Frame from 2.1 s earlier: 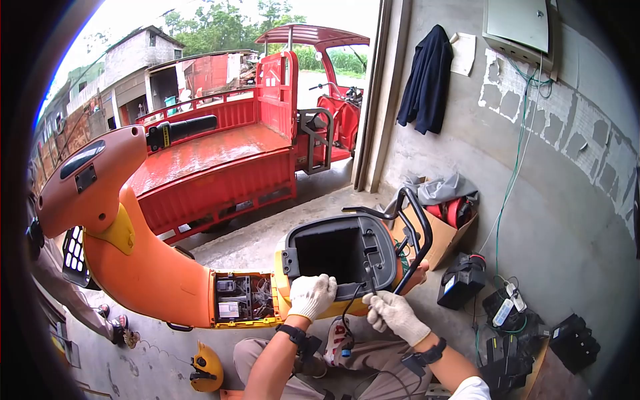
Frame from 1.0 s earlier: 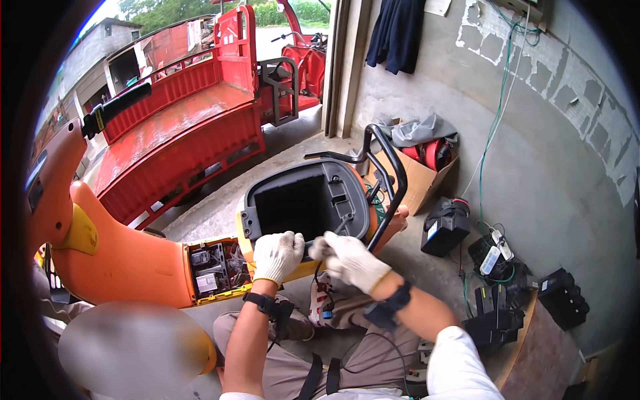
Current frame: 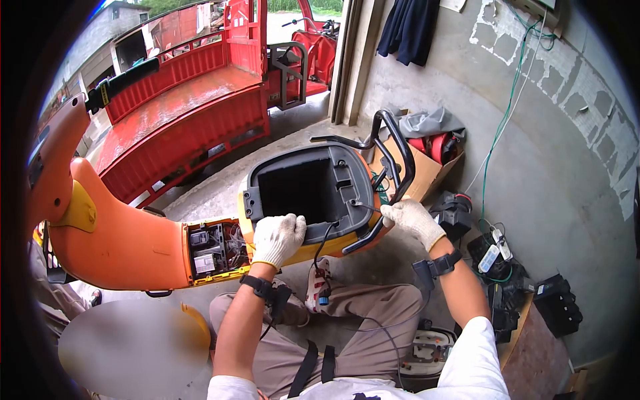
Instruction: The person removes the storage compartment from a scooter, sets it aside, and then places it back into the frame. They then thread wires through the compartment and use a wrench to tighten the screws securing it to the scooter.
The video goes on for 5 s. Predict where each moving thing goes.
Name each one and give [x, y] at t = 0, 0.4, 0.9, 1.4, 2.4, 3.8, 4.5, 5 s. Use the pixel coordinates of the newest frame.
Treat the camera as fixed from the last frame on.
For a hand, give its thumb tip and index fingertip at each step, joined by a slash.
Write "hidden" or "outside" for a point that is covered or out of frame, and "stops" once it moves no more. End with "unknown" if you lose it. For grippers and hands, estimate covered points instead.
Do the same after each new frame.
metal ring wrench: [375, 209] [375, 209] [337, 218] [361, 226] [333, 211] [301, 241] [378, 148] [400, 143]
left hand: [302, 218]/[292, 229] [302, 217]/[292, 229] [303, 218]/[293, 228] [302, 218]/[292, 229] [302, 223]/[292, 228] [310, 236]/[315, 237] [388, 140]/[390, 159] [407, 137]/[412, 146]
right hand: [384, 212]/[392, 223] [384, 210]/[388, 225] [332, 219]/[324, 229] [370, 223]/[363, 230] [317, 221]/[307, 234] [382, 190]/[378, 186] stops

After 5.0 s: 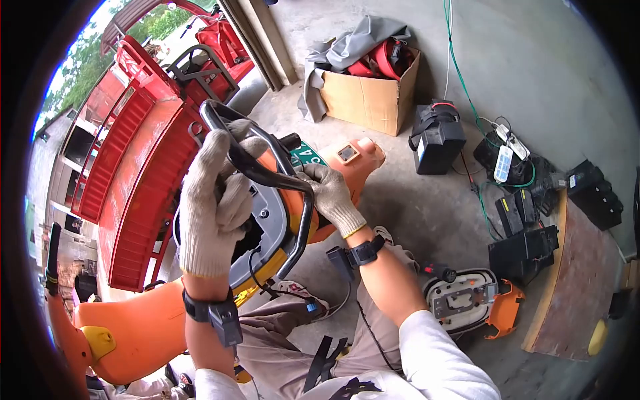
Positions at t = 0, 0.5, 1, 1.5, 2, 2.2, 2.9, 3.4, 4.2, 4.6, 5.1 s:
metal ring wrench: [212, 152] [220, 152] [228, 278] [268, 240] [256, 252] [257, 250] [262, 254] [258, 245] [257, 264] [254, 252] [264, 246]
left hand: [211, 138]/[244, 131] [216, 140]/[257, 139] [220, 254]/[240, 241] [228, 258]/[230, 262] [227, 258]/[231, 271] stops
right hand: [293, 175]/[293, 176] [295, 159]/[290, 159] [288, 254]/[284, 248] [275, 238]/[276, 246] [254, 247]/[252, 261] [255, 244]/[250, 259] [269, 259]/[267, 270] [259, 251]/[253, 258] [278, 284]/[258, 274] [253, 253]/[252, 264] [272, 253]/[274, 268]

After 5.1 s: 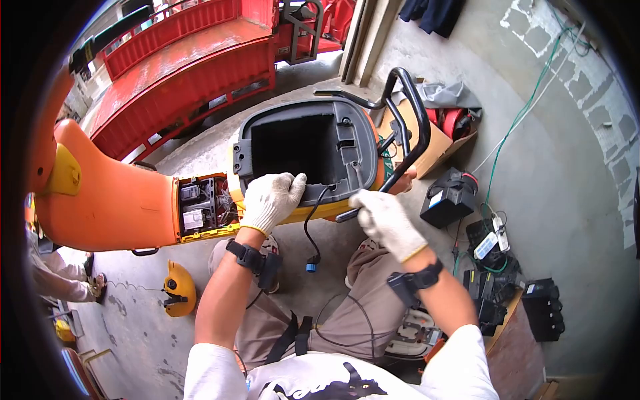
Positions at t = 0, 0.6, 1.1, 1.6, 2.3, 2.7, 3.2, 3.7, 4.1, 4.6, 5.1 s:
metal ring wrench: [360, 186] [353, 188] [346, 184] [391, 172] [341, 180] [379, 178] [352, 188] [381, 177] [379, 191] [358, 164] [362, 167]
left hand: [303, 177]/[290, 189] [303, 177]/[290, 190] [303, 177]/[291, 188] [307, 179]/[291, 191] [314, 194]/[300, 185] [316, 207]/[302, 185] [312, 210]/[301, 183] stops
right hand: [362, 195]/[356, 207] [351, 198]/[340, 204] [337, 191]/[329, 196] [403, 179]/[394, 187] [330, 182]/[319, 191] [391, 186]/[392, 198] [353, 196]/[341, 201] [393, 179]/[392, 189] [384, 210]/[375, 199] [361, 163]/[364, 163] [359, 172]/[360, 165]

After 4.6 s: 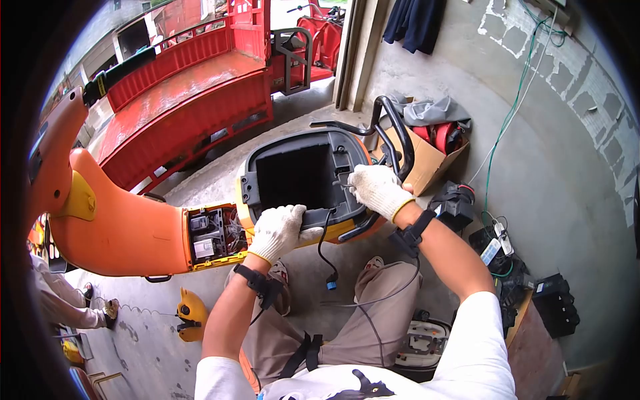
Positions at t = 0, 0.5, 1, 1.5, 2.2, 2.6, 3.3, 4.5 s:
metal ring wrench: [355, 187] [358, 190] [340, 227] [338, 184] [341, 178] [365, 200] [337, 177] [341, 177]
left hand: [316, 230]/[301, 211] [315, 230]/[300, 210] [338, 237]/[339, 230] [347, 183]/[341, 193] [348, 185]/[331, 193] [372, 195]/[379, 204] [345, 182]/[328, 185] [347, 181]/[330, 186]
right hand: [357, 187]/[360, 186] [355, 194]/[357, 188] [346, 232]/[339, 226] [388, 125]/[398, 110] [395, 123]/[400, 109] stops

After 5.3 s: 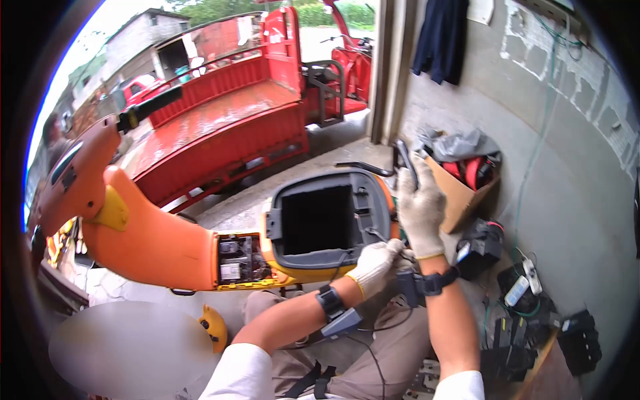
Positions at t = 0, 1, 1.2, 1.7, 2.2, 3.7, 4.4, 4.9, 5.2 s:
metal ring wrench: [386, 243] [355, 221] [356, 223] [387, 244] [356, 224] [308, 225] stops
left hand: [400, 240]/[406, 247] [360, 225]/[343, 226] [361, 229]/[344, 235] [396, 236]/[404, 241] [364, 225]/[348, 230] [309, 232]/[307, 229] stops
right hand: [406, 170]/[412, 157] [406, 170]/[413, 158] [406, 169]/[414, 158] [405, 169]/[414, 155] [406, 169]/[414, 158] [380, 236]/[377, 232] stops

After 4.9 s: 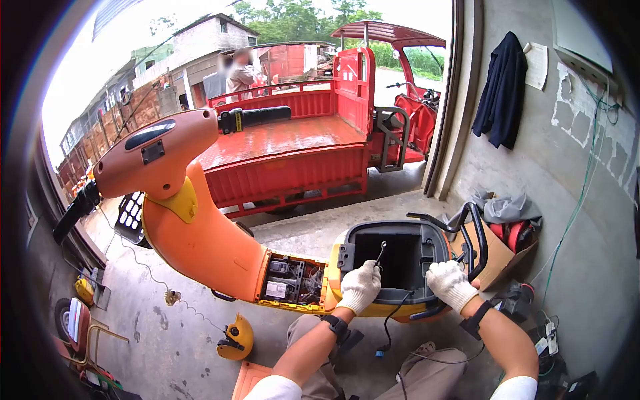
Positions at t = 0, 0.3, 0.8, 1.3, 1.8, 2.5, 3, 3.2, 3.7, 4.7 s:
metal ring wrench: [377, 262] [377, 262] [378, 262] [421, 271] [420, 275] [445, 289] [423, 271] [422, 270] [436, 292] [437, 275]
left hand: [377, 269]/[374, 265] [377, 269]/[374, 265] [376, 269]/[375, 266] [425, 273]/[410, 272] [427, 278]/[411, 285] [453, 285]/[457, 287] [429, 275]/[412, 278] [427, 273]/[410, 272] [441, 288]/[444, 300] [436, 277]/[431, 276]
right hand: [432, 280]/[434, 280] [436, 282]/[435, 279] [434, 282]/[434, 281] [474, 226]/[479, 217] [476, 226]/[476, 216] [475, 225]/[478, 218] stops

